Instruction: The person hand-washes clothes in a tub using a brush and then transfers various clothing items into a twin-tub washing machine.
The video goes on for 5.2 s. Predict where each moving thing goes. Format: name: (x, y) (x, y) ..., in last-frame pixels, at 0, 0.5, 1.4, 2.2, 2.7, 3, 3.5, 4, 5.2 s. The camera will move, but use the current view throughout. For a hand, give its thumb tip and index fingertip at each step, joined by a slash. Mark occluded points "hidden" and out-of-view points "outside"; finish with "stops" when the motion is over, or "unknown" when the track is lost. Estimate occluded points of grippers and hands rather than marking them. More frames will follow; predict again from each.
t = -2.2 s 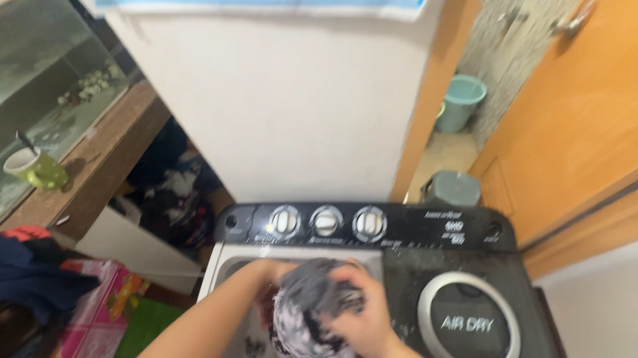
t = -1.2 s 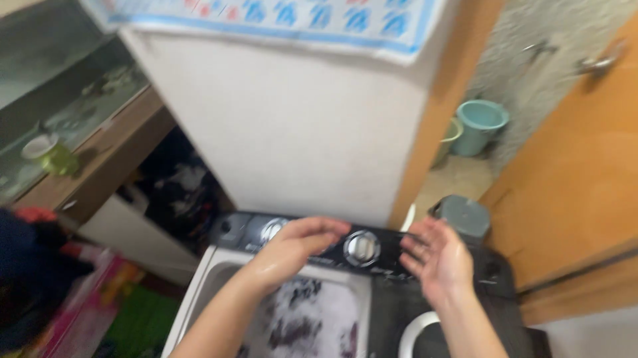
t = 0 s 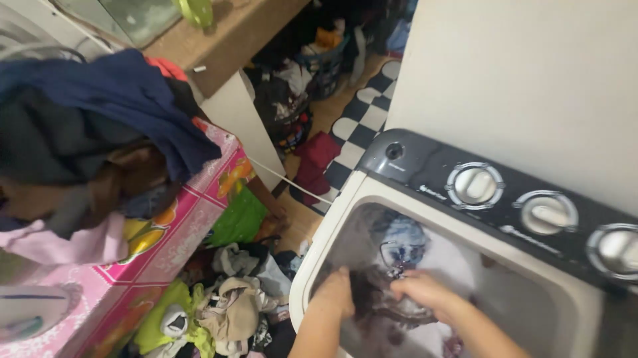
brown garment: (387, 301) (535, 303) (499, 315) (504, 306) (464, 281) (480, 280) (518, 291) (532, 304) hidden
left hand: (351, 305)/(347, 275) (456, 264)/(444, 234) (461, 289)/(467, 267) (502, 340)/(488, 300) (418, 245)/(445, 247) (417, 232)/(457, 229) (450, 234)/(505, 235) (548, 259)/(560, 266) unknown
right hand: (394, 293)/(397, 295) (624, 295)/(547, 279) (533, 284)/(469, 274) (581, 295)/(479, 270) (555, 275)/(493, 258) (582, 268)/(505, 254) (614, 301)/(603, 254) outside unknown

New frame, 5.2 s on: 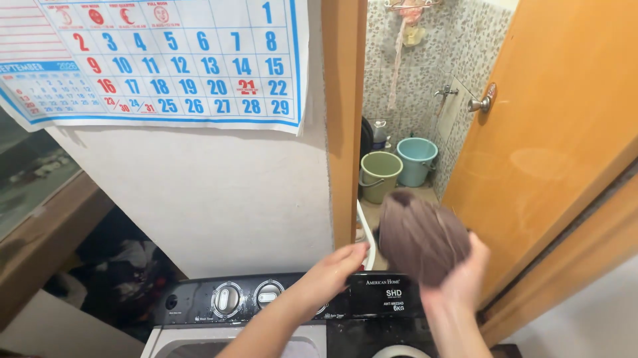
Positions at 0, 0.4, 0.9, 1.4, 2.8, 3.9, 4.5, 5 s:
left hand: (359, 249)/(368, 251) (297, 274)/(314, 259) outside outside outside outside outside outside
right hand: (468, 235)/(439, 218) (390, 249)/(378, 249) outside outside outside outside outside outside

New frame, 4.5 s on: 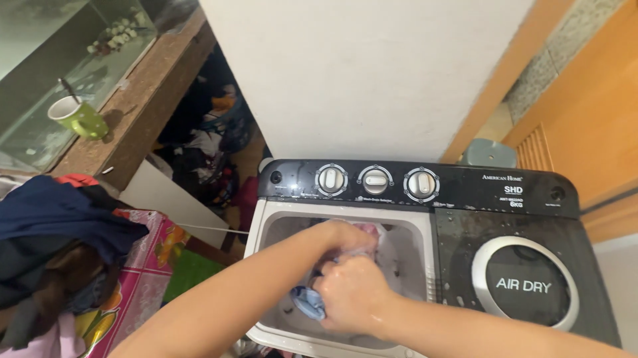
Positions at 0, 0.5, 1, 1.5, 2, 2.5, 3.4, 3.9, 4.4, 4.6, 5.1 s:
mauve pink garment with blue piece: (344, 255) (381, 259) outside hidden hidden hidden hidden hidden hidden hidden hidden
blue striped garment: hidden hidden hidden hidden hidden (337, 281) (354, 231) (357, 254) (332, 239) (337, 233) (365, 274)
left hand: (378, 244)/(371, 254) (390, 264)/(381, 264) (508, 143)/(514, 172) (411, 171)/(407, 171) (304, 258)/(297, 252) (309, 280)/(302, 283) (350, 238)/(331, 220) (333, 241)/(340, 239) (316, 214)/(332, 212) (356, 213)/(368, 222) (390, 235)/(385, 228)
right hand: (323, 309)/(326, 290) (368, 319)/(368, 294) outside (520, 119)/(499, 127) (357, 254)/(363, 250) (350, 290)/(356, 284) (384, 202)/(381, 217) (382, 226)/(360, 231) (350, 214)/(347, 211) (346, 236)/(346, 227) (368, 285)/(362, 272)

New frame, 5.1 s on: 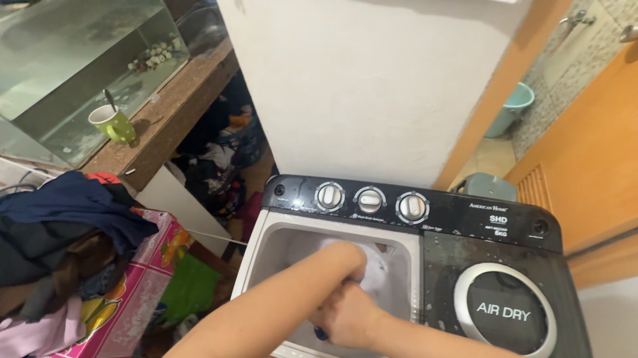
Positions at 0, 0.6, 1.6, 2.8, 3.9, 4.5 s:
blue striped garment: (329, 313) (629, 182) hidden hidden hidden hidden
cream and purple clothes bundle: hidden hidden hidden (371, 241) (325, 282) (345, 291)
left hand: (359, 275)/(356, 268) (510, 197)/(506, 182) (284, 313)/(279, 290) (361, 276)/(339, 251) (288, 261)/(314, 253) (315, 277)/(314, 248)
right hand: (325, 327)/(321, 313) outside (356, 305)/(364, 269) (386, 227)/(378, 204) (364, 255)/(339, 263) (382, 276)/(363, 273)

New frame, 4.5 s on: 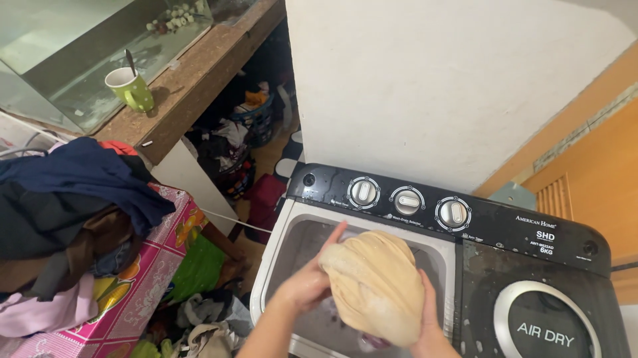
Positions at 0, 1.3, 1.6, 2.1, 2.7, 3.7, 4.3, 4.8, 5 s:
cream and purple clothes bundle: (375, 285) (362, 285) (356, 292) (514, 251) hidden hidden hidden hidden hidden
leopard print garment: hidden hidden hidden hidden hidden hidden (328, 279) (384, 242) (367, 252)
left hand: (345, 267)/(343, 233) (398, 264)/(394, 261) (386, 279)/(387, 269) (440, 205)/(451, 253) (607, 97)/(598, 111) (299, 291)/(291, 290) (295, 290)/(288, 270) (353, 262)/(347, 238) (359, 252)/(345, 231)
right hand: (417, 273)/(391, 265) (367, 316)/(375, 295) (370, 324)/(380, 314) (560, 232)/(531, 223) (603, 114)/(578, 131) (338, 273)/(346, 280) (333, 273)/(330, 276) (410, 242)/(393, 233) (411, 243)/(396, 266)

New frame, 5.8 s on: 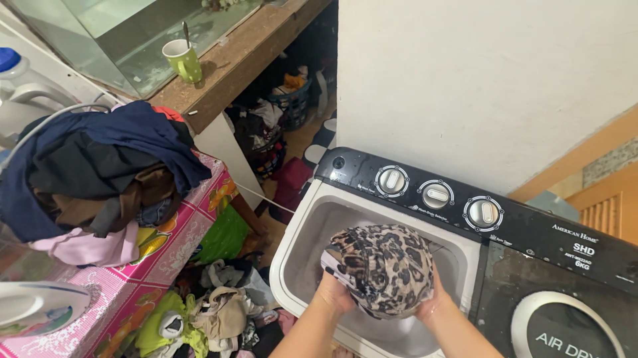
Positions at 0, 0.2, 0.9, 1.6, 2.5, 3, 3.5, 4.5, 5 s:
leopard print garment: (381, 268) (383, 254) (376, 248) (405, 272) outside hidden hidden hidden hidden
small black garment: hidden hidden hidden hidden hidden hidden hidden (350, 259) (389, 252)
left hand: (347, 242)/(374, 247) (365, 231)/(378, 225) (372, 205)/(399, 217) (408, 263)/(396, 257) outside (436, 221)/(438, 207) (314, 279)/(321, 266) (345, 283)/(336, 245) (375, 231)/(384, 233)
right hand: (409, 244)/(388, 246) (425, 236)/(390, 241) (398, 231)/(403, 217) (365, 317)/(357, 302) outside (598, 198)/(594, 196) (394, 263)/(402, 271) (344, 267)/(343, 266) (394, 253)/(389, 244)

